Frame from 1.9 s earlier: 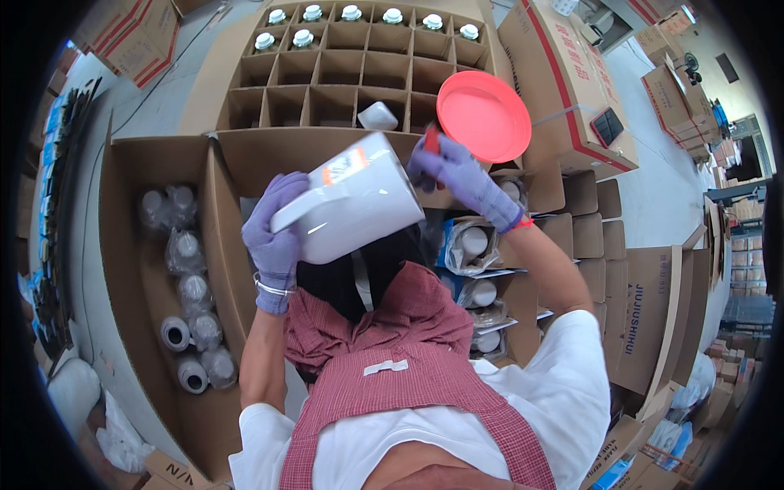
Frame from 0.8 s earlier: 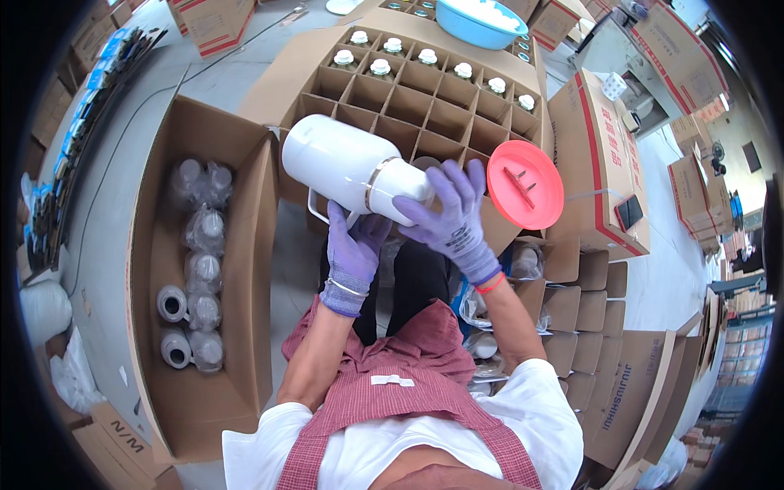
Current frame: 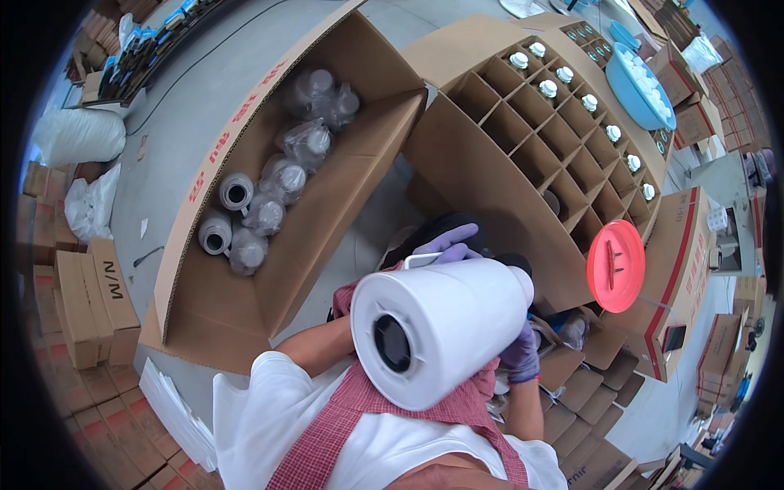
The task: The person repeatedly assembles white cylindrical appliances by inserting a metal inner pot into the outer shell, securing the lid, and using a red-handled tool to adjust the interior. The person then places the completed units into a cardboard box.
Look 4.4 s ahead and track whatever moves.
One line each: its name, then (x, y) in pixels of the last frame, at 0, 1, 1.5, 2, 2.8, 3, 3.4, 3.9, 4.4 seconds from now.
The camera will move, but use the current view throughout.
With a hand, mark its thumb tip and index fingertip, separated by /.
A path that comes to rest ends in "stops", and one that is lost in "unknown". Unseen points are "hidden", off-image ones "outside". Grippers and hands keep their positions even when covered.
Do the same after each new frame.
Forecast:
white thermos jug with handle: (439, 328) (476, 295) (476, 295) (476, 295) (476, 295) (476, 295) (439, 299) (531, 266) (586, 435)
white thermos cup cap: (523, 288) hidden hidden hidden hidden hidden hidden (508, 330) (528, 393)
clear plastic bag: (310, 93) (301, 92) (434, 108) (571, 196) (520, 223) (529, 239) (455, 278) (547, 257) (593, 430)
left hand: (461, 248)/(475, 234) (308, 88)/(305, 85) (446, 134)/(449, 136) (497, 185)/(512, 130) (452, 211)/(460, 202) (421, 247)/(430, 248) (402, 263)/(411, 246) (491, 289)/(500, 233) (510, 438)/(513, 437)
right hand: (527, 313)/(504, 291) (533, 249)/(517, 237) (484, 161)/(485, 149) (616, 142)/(611, 141) (541, 268)/(559, 256) (497, 307)/(514, 304) (439, 360)/(438, 348) (492, 353)/(543, 343) (526, 473)/(542, 459)

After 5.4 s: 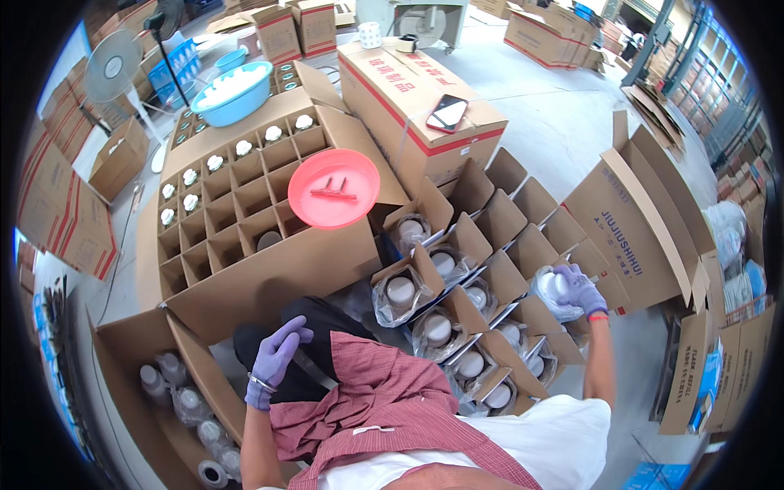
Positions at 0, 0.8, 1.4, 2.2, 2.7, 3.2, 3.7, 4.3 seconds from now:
white thermos outer shell: (157, 387) (157, 387) (157, 387) (159, 393) (141, 332) (224, 319) (259, 335) (279, 385)
white thermos cup cap: (148, 375) (148, 375) (148, 375) (150, 379) (148, 309) (242, 364) (331, 212) (329, 192)
white round base with black center: hidden hidden hidden hidden hidden hidden (251, 291) (268, 348)
left hand: (296, 336)/(302, 319) (259, 260)/(259, 234) (188, 405)/(184, 405) (165, 396)/(160, 401) (168, 359)/(157, 350) (257, 381)/(251, 364) (272, 344)/(235, 320) (258, 355)/(269, 342)
right hand: (560, 303)/(556, 271) (283, 28)/(295, 25) (256, 320)/(247, 317) (264, 324)/(255, 314) (174, 368)/(144, 321) (261, 385)/(226, 355) (320, 244)/(323, 195) (291, 376)/(278, 366)

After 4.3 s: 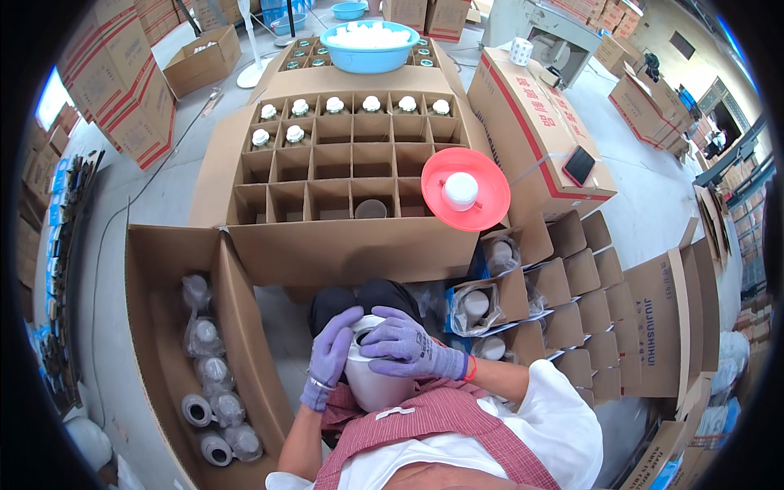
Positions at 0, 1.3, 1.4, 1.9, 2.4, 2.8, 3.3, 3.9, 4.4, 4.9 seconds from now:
white thermos outer shell: (379, 374) (366, 356) (366, 356) (366, 350) (373, 342) (374, 352) (374, 352) (328, 357) (325, 341) (329, 317)
white round base with black center: (369, 330) (307, 256) (334, 264) (377, 168) stops
silver thermos inner liner: (408, 105) (408, 105) (408, 105) (408, 105) (411, 109) (380, 121) (315, 273) (366, 338) (361, 299) (362, 324)
left hand: (344, 330)/(357, 319) (299, 284)/(314, 256) (351, 308)/(349, 279) (364, 304)/(370, 280) (366, 287)/(369, 267) (325, 221)/(321, 203) (295, 265)/(283, 226) (379, 378)/(359, 309) (338, 353)/(307, 324) (323, 316)/(326, 282)
right hand: (378, 363)/(370, 350) (336, 284)/(319, 262) (344, 272)/(333, 251) (367, 173)/(376, 160) (403, 115)/(411, 99) (410, 122)/(414, 98) (389, 306)/(383, 272) (382, 388)/(342, 328) (340, 352)/(339, 275) (408, 360)/(397, 325)

